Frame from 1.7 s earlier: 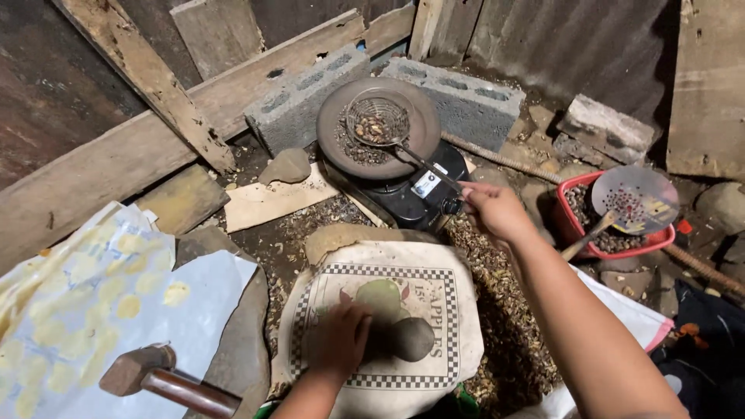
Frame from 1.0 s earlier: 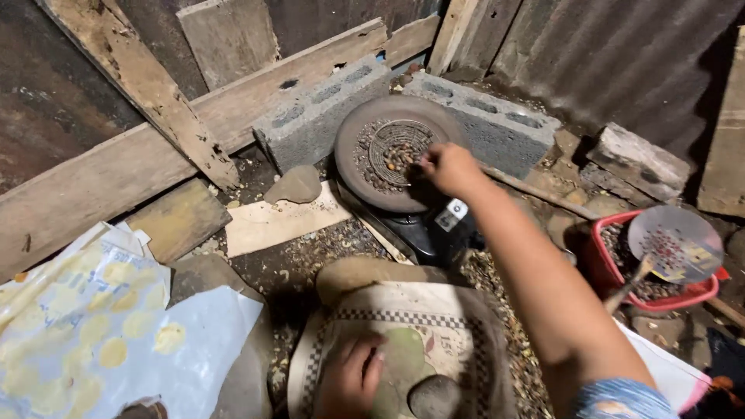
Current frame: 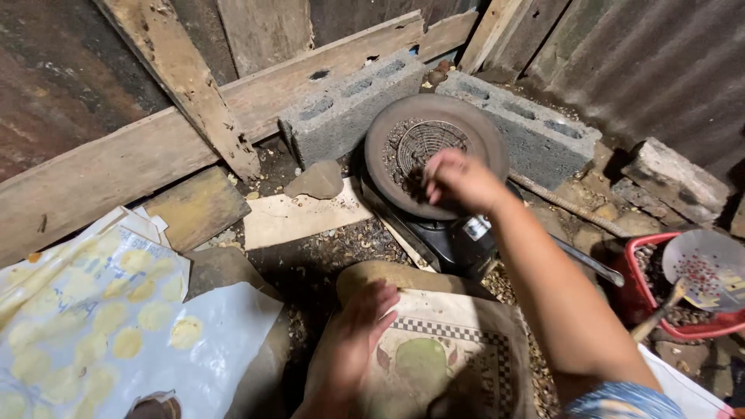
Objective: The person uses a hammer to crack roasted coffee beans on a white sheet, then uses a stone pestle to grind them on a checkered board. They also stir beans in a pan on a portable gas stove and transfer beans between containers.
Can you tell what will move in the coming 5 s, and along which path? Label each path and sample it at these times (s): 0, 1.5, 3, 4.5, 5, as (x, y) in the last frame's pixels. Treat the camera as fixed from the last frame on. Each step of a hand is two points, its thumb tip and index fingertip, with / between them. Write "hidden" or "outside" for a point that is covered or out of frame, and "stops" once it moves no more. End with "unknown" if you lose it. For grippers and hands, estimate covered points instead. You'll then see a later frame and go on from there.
round dark pounding stone: hidden (448, 339) (432, 362) (412, 357) (415, 342)
handful of roasted beans: (435, 180) hidden hidden outside (408, 417)
left hand: (374, 307)/(384, 292) (399, 378)/(398, 365) (393, 385)/(393, 372) (399, 380)/(389, 365) (390, 381)/(389, 362)
right hand: (434, 172)/(431, 172) (447, 363)/(442, 329) (433, 393)/(430, 353) (414, 386)/(410, 347) (417, 369)/(414, 336)

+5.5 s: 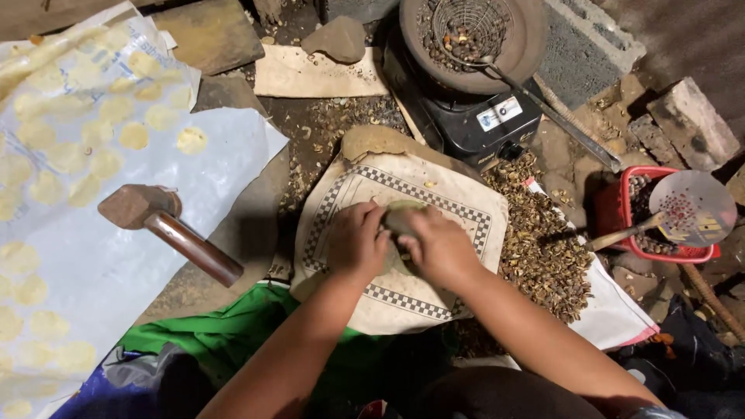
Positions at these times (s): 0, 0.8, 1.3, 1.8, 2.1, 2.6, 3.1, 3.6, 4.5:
round dark pounding stone: (403, 220) (408, 215) (411, 217) (411, 209) (395, 213) (379, 216) (382, 212) (467, 217) (474, 219)
left hand: (387, 237)/(383, 218) (389, 230)/(384, 223) (394, 232)/(389, 222) (372, 222)/(370, 214) (377, 228)/(368, 212) (368, 230)/(352, 199) (373, 232)/(357, 199) (369, 227)/(361, 198) (404, 242)/(400, 232)
right hand: (402, 237)/(403, 210) (413, 230)/(418, 197) (415, 230)/(416, 201) (410, 220)/(415, 193) (395, 224)/(399, 201) (381, 234)/(379, 202) (380, 224)/(381, 203) (433, 246)/(432, 223) (419, 246)/(415, 238)

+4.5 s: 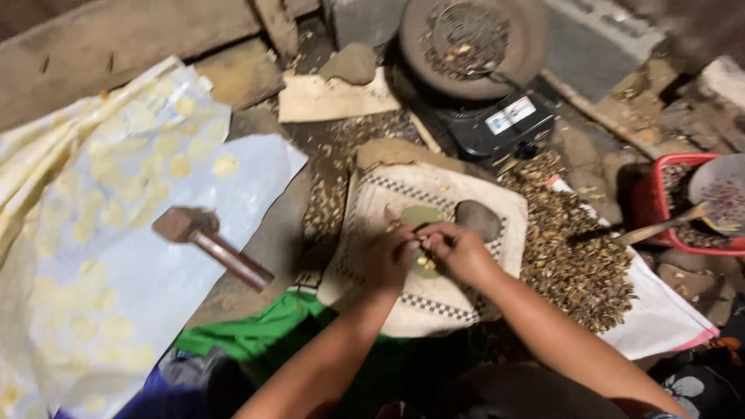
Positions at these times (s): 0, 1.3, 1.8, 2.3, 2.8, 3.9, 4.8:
handful of roasted beans: (421, 247) (419, 249) (413, 245) (394, 263) (398, 251) (360, 240) (315, 198)
left hand: (413, 243)/(409, 234) (395, 260)/(394, 260) (391, 273)/(409, 263) (395, 265)/(385, 259) (385, 228)/(405, 226) (351, 229)/(364, 216) (314, 169)/(327, 178)
right hand: (428, 246)/(425, 239) (443, 241)/(439, 232) (430, 258)/(426, 245) (395, 230)/(398, 229) (413, 241)/(407, 236) (406, 228)/(402, 221) (446, 239)/(434, 231)

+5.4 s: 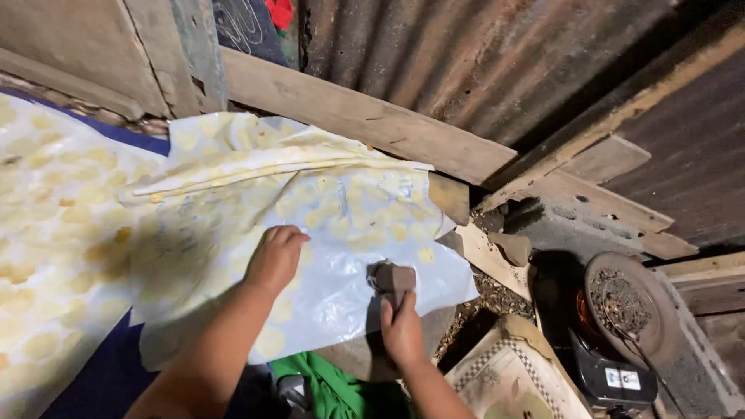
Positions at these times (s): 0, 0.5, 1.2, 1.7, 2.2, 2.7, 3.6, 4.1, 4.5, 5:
heavy hammer with brown handle: (396, 286) (384, 257) (385, 216) (358, 232) (357, 238) (361, 231) (341, 227) (336, 210) (308, 216) (339, 157)
handful of roasted beans: (409, 263) (313, 225) (266, 237) stops
left hand: (298, 239)/(304, 232) (314, 225)/(315, 216) (328, 227)/(330, 201) (307, 228)/(306, 223) (307, 234)/(306, 221) (296, 229)/(298, 221) (288, 232)/(289, 218) (299, 234)/(297, 234) (276, 240)/(276, 229) (310, 224)/(303, 221)
right hand: (382, 302)/(402, 290) (380, 270)/(397, 261) (371, 233)/(379, 231) (355, 248)/(376, 236) (349, 255)/(369, 247) (356, 248)/(374, 241) (337, 238)/(358, 231) (329, 225)/(346, 227) (306, 229)/(323, 226) (319, 179)/(332, 177)

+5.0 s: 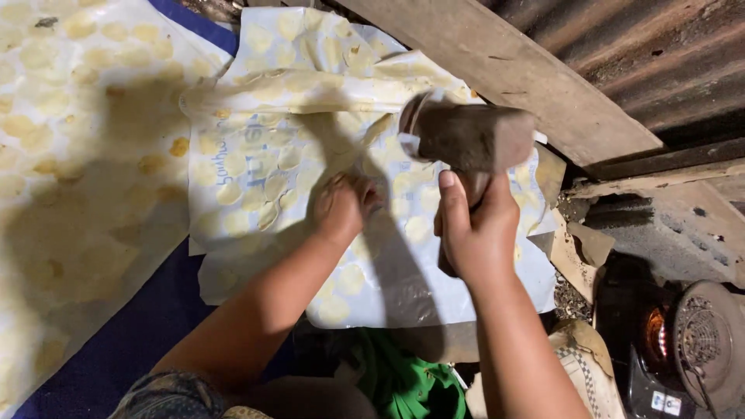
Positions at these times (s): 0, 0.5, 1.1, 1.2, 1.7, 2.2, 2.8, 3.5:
heavy hammer with brown handle: (468, 142) (394, 169) (509, 201) (499, 233) (429, 234) (488, 254) (409, 244) (398, 228)
left hand: (375, 196)/(368, 190) (336, 225)/(340, 210) (398, 238)/(392, 231) (395, 235)/(389, 225) (335, 207)/(333, 199) (382, 241)/(380, 237) (367, 204)/(361, 165) (365, 206)/(361, 166)
right hand: (447, 174)/(456, 170) (388, 198)/(405, 203) (494, 235)/(476, 264) (479, 260)/(462, 272) (416, 263)/(435, 263) (463, 274)/(462, 257) (407, 268)/(431, 263) (409, 255)/(430, 251)

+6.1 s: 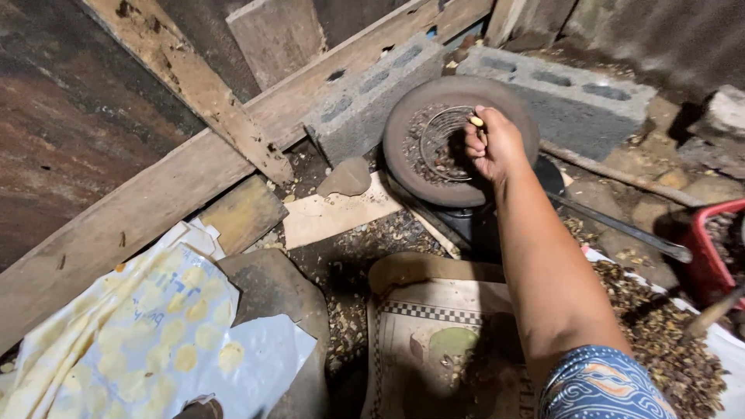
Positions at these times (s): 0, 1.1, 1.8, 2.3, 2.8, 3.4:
round dark pounding stone: hidden (490, 353) (460, 374) (438, 377) (446, 380) (436, 358)
handful of roasted beans: (477, 128) (437, 371) (434, 360) (427, 363) (432, 365) (418, 362)
left hand: outside/(299, 386) (442, 381)/(440, 366) (434, 367)/(431, 357) (426, 363)/(424, 351) (432, 371)/(427, 361) (418, 363)/(414, 352)
right hand: (477, 109)/(474, 118) (501, 330)/(495, 312) (463, 369)/(463, 336) (452, 380)/(440, 345) (457, 386)/(448, 349) (442, 352)/(445, 317)

